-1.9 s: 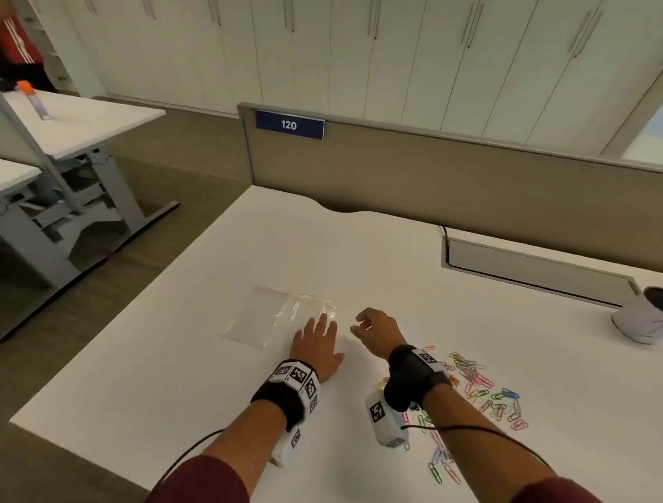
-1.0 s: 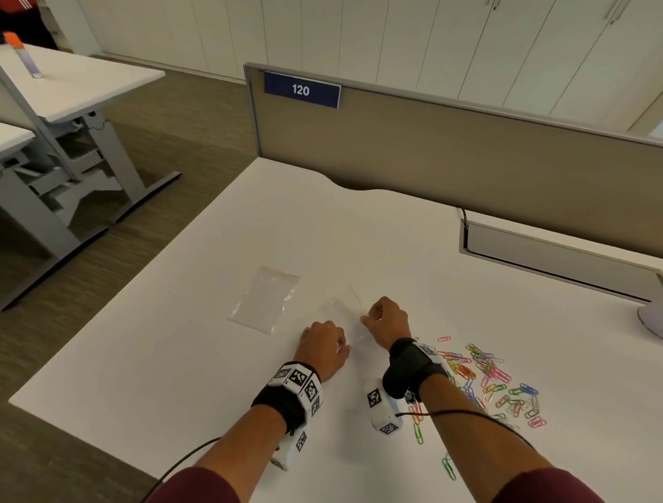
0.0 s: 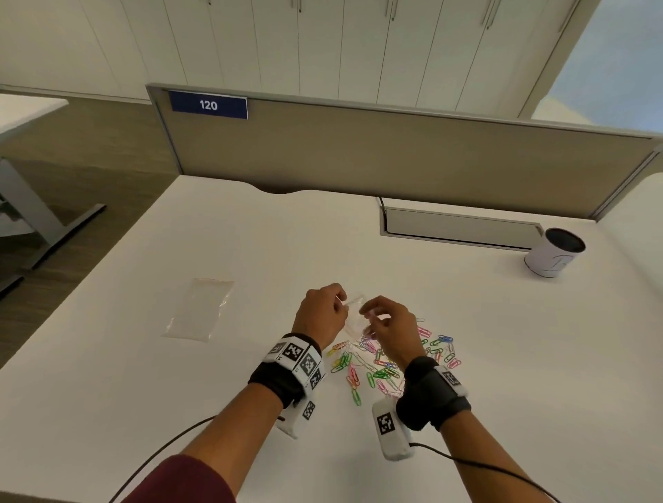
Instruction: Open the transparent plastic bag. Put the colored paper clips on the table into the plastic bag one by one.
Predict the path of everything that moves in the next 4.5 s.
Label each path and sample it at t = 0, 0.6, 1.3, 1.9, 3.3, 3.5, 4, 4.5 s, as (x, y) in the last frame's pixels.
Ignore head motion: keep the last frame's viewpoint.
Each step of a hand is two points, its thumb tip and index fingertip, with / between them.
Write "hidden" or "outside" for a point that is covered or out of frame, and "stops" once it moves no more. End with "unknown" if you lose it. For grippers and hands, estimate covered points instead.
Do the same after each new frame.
transparent plastic bag: (354, 316) (364, 321) (366, 318) (369, 317) (381, 338) (381, 339) (379, 336) (372, 332)
bunch of colored paper clips: hidden hidden hidden (403, 356) (386, 321) (387, 322) (383, 326) hidden
left hand: (346, 306)/(346, 304) (353, 309)/(364, 295) (354, 312)/(361, 299) (363, 312)/(365, 303) (378, 311)/(379, 306) (378, 311)/(379, 308) (377, 311)/(378, 308) (366, 312)/(370, 310)
right hand: (375, 316)/(363, 315) (372, 321)/(377, 314) (394, 374)/(396, 340) (411, 353)/(402, 353) (393, 325)/(390, 324) (401, 319)/(391, 324) (395, 318)/(398, 306) (400, 358)/(407, 328)

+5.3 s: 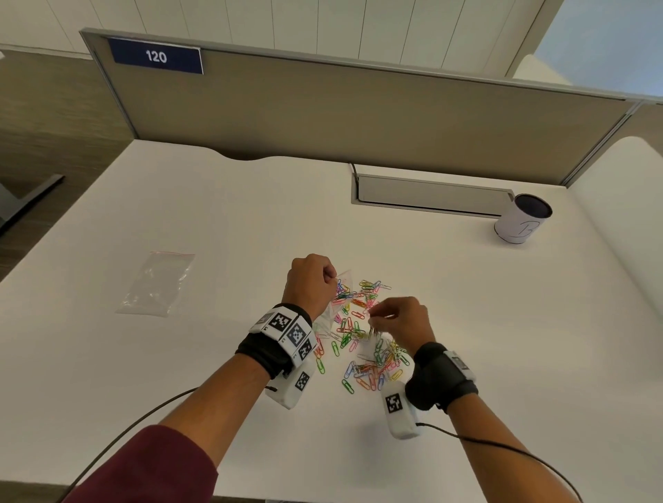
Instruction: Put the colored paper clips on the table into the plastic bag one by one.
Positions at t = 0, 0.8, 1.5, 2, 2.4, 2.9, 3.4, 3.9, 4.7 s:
transparent plastic bag: (336, 298) (341, 304) (345, 294) (333, 290) (342, 297) (346, 300) (342, 304) (344, 306) (310, 287)
bunch of colored paper clips: (372, 319) (350, 288) hidden hidden hidden hidden hidden hidden hidden
bunch of colored paper clips: hidden hidden hidden hidden (366, 345) (380, 319) (353, 279) (354, 291) hidden
left hand: (332, 281)/(335, 279) (340, 276)/(341, 274) (334, 272)/(336, 272) (325, 269)/(328, 271) (339, 281)/(339, 280) (347, 285)/(345, 284) (347, 282)/(347, 280) (347, 284)/(346, 281) (306, 267)/(307, 267)
right hand: (371, 320)/(370, 314) (353, 281)/(354, 276) (361, 288)/(365, 276) (364, 358)/(387, 330) (361, 359)/(360, 339) (382, 319)/(384, 312) (352, 285)/(357, 280) (360, 286)/(357, 294) (333, 328)/(345, 293)

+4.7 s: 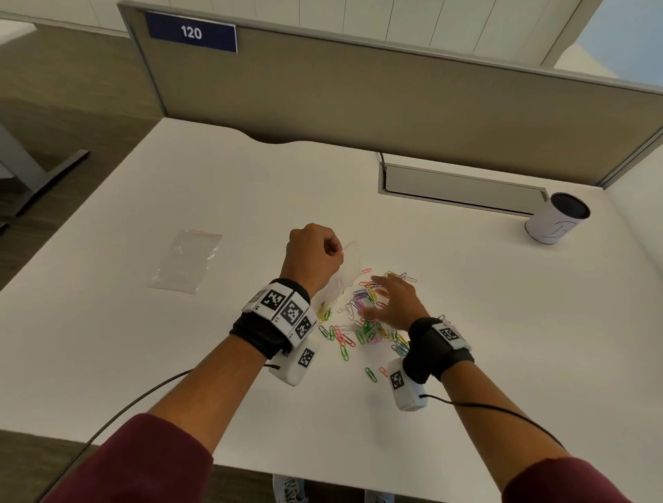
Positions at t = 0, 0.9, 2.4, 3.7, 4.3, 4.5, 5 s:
transparent plastic bag: (342, 274) (352, 291) (348, 298) (317, 293) (337, 296) (341, 297) (339, 303)
bunch of colored paper clips: hidden (380, 305) (353, 280) hidden hidden hidden hidden
bunch of colored paper clips: hidden hidden hidden (332, 322) (357, 315) (371, 301) (347, 282)
left hand: (339, 254)/(341, 254) (349, 275)/(347, 275) (347, 271)/(349, 270) (310, 274)/(311, 276) (327, 282)/(328, 282) (332, 283)/(332, 283) (335, 281)/(336, 280)
right hand: (359, 317)/(371, 282) (377, 309)/(377, 304) (370, 289)/(362, 276) (331, 333)/(332, 312) (359, 318)/(354, 307) (368, 309)/(373, 293) (348, 285)/(349, 268)

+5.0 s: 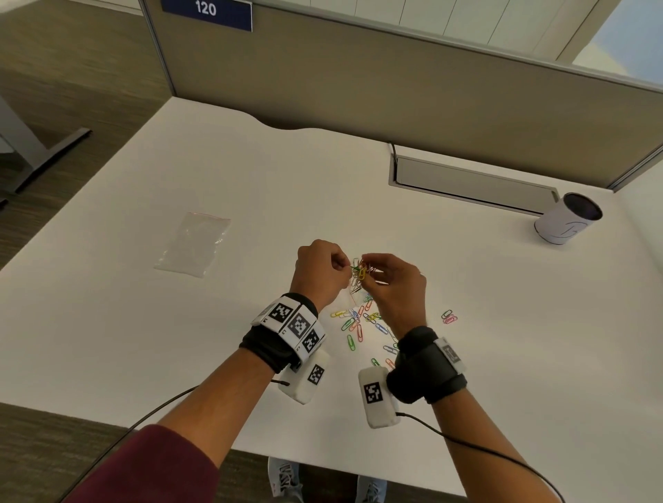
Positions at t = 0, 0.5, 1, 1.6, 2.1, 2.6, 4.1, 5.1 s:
transparent plastic bag: (350, 292) (343, 291) (346, 286) (348, 280) (337, 279) (344, 278) (345, 292) (354, 291)
bunch of colored paper clips: hidden hidden hidden hidden hidden (354, 306) (354, 285) hidden
left hand: (348, 270)/(349, 269) (344, 264)/(345, 263) (347, 265)/(347, 263) (343, 263)/(343, 261) (330, 260)/(331, 260) (337, 264)/(339, 263) (347, 264)/(347, 263) (349, 274)/(350, 273)
right hand: (361, 274)/(362, 258) (358, 287)/(352, 268) (372, 285)/(373, 269) (364, 327)/(383, 290) (335, 313)/(348, 274) (353, 311)/(347, 300) (365, 275)/(354, 271) (377, 372)/(396, 325)

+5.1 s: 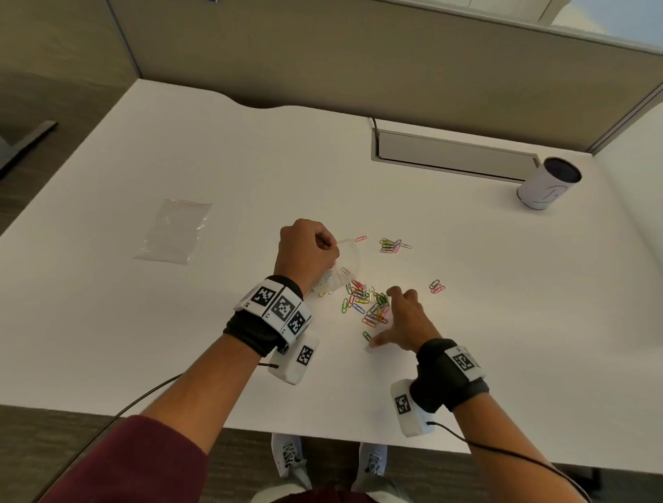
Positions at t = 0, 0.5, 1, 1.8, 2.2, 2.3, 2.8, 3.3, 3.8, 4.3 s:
transparent plastic bag: (341, 265) (336, 263) (341, 267) (338, 275) (337, 275) (338, 275) (346, 269) (340, 265) (312, 257) (310, 265)
bunch of colored paper clips: (368, 302) (353, 300) (356, 290) (348, 257) (348, 264) hidden hidden hidden hidden hidden
bunch of colored paper clips: hidden hidden hidden hidden hidden hidden hidden (413, 280) (380, 252) (373, 268)
left hand: (335, 248)/(336, 248) (326, 246)/(328, 247) (332, 249)/(333, 249) (341, 248)/(340, 247) (340, 249)/(340, 248) (340, 249)/(340, 246) (342, 249)/(342, 247) (331, 246)/(332, 246) (298, 240)/(301, 240) (298, 245)/(301, 245)
right hand: (369, 344)/(386, 298) (354, 314)/(343, 285) (362, 295)/(360, 291) (351, 256)/(352, 251) (355, 252)/(350, 251) (354, 253)/(349, 251) (373, 255)/(367, 246) (419, 282)/(411, 276) (383, 260)/(380, 251) (363, 273)/(362, 256)

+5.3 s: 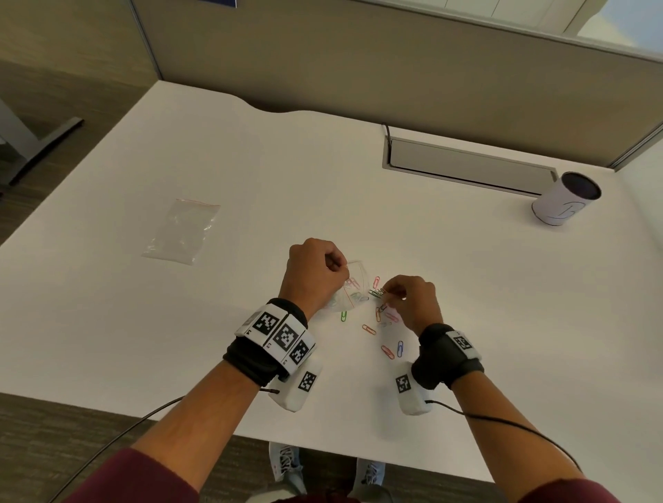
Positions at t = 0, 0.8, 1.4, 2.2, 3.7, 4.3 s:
transparent plastic bag: (351, 286) (345, 291) (341, 281) (311, 274) (338, 280) (345, 283)
bunch of colored paper clips: (378, 296) (353, 278) hidden hidden hidden hidden
bunch of colored paper clips: hidden hidden hidden (372, 295) (358, 306) (380, 281)
left hand: (345, 267)/(346, 267) (345, 262)/(344, 260) (334, 260)/(335, 260) (302, 250)/(302, 250) (330, 257)/(330, 257) (340, 261)/(339, 262)
right hand: (388, 295)/(386, 291) (354, 271)/(353, 267) (394, 354)/(412, 335) (377, 304)/(371, 289) (368, 307)/(355, 301) (377, 286)/(380, 284)

